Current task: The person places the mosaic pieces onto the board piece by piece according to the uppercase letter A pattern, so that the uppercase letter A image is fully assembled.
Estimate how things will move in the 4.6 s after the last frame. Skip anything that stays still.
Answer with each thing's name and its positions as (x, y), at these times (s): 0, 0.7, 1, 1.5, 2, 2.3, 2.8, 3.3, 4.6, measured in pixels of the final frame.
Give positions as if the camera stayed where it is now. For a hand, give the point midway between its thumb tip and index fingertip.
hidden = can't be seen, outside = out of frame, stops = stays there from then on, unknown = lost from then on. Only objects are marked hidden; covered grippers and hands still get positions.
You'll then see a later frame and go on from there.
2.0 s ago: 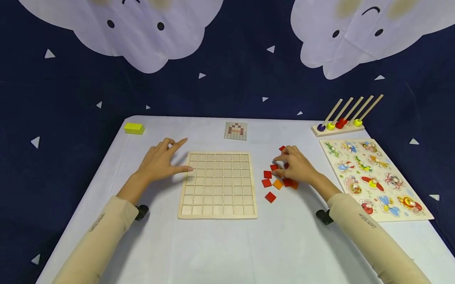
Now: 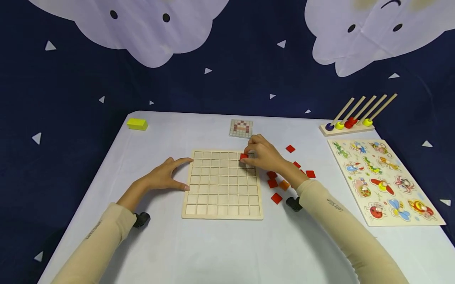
red square mosaic tile: (244, 157) (228, 155) (225, 154) stops
red square mosaic tile: (290, 148) (290, 148) (290, 148) (290, 148) (290, 148) (290, 148) (289, 147) (289, 148) (238, 156)
right hand: (244, 159) (229, 156) (225, 156) (224, 158) (243, 147) (270, 147) (293, 147) (292, 149) (238, 158)

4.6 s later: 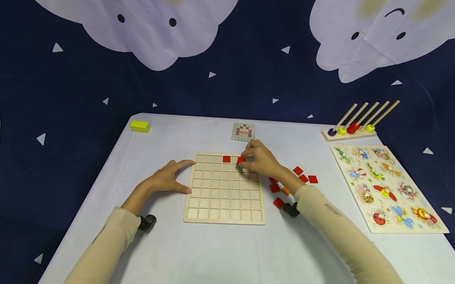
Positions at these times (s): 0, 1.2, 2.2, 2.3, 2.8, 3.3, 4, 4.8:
red square mosaic tile: (241, 160) (216, 166) stops
right hand: (241, 162) (217, 168) (261, 170) (266, 173) (277, 180) (275, 180) (278, 183) (278, 188)

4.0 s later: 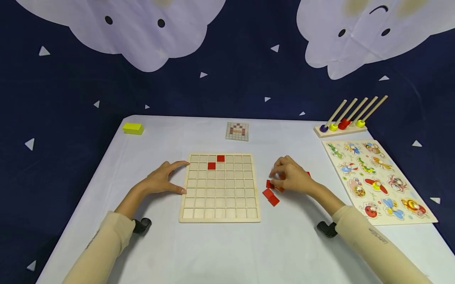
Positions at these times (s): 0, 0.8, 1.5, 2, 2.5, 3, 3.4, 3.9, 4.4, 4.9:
red square mosaic tile: (270, 184) (269, 183) (244, 177) (230, 177) (222, 179) (208, 173) (204, 174) stops
right hand: (272, 181) (273, 185) (248, 178) (233, 179) (225, 181) (210, 175) (205, 176) (204, 177) (232, 172) (264, 190)

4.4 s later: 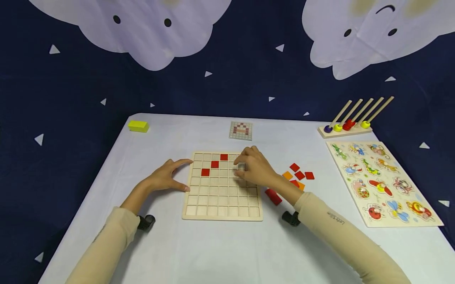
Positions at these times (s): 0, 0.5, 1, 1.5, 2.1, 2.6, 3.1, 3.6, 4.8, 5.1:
red square mosaic tile: (271, 192) (271, 192) (271, 191) (268, 188) (252, 186) (237, 184) (222, 182) (208, 181) (204, 181) (204, 181)
right hand: (235, 170) (266, 189) (273, 196) (270, 191) (254, 190) (238, 186) (224, 185) (210, 184) (237, 182) (259, 190)

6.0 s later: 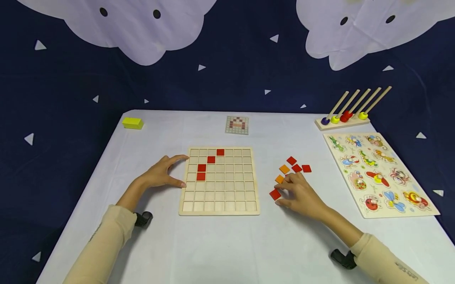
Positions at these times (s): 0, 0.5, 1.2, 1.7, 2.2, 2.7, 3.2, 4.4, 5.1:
red square mosaic tile: (275, 195) (276, 196) (256, 189) (236, 186) (219, 188) (204, 187) (200, 186) stops
right hand: (277, 196) (279, 198) (258, 191) (238, 189) (222, 190) (205, 188) (203, 188) (243, 181) (291, 179)

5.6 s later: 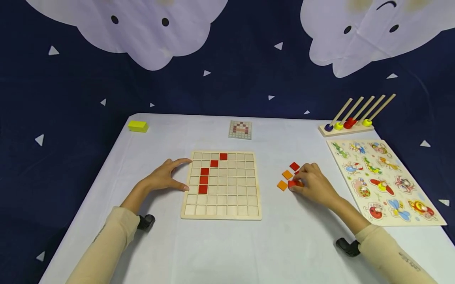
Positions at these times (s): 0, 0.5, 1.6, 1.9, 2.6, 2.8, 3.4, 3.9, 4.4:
red square mosaic tile: (292, 184) (283, 180) (238, 165) (235, 164) stops
right hand: (293, 186) (285, 182) (238, 166) (235, 165) (231, 167) (231, 166) (248, 159) (281, 163) (296, 166)

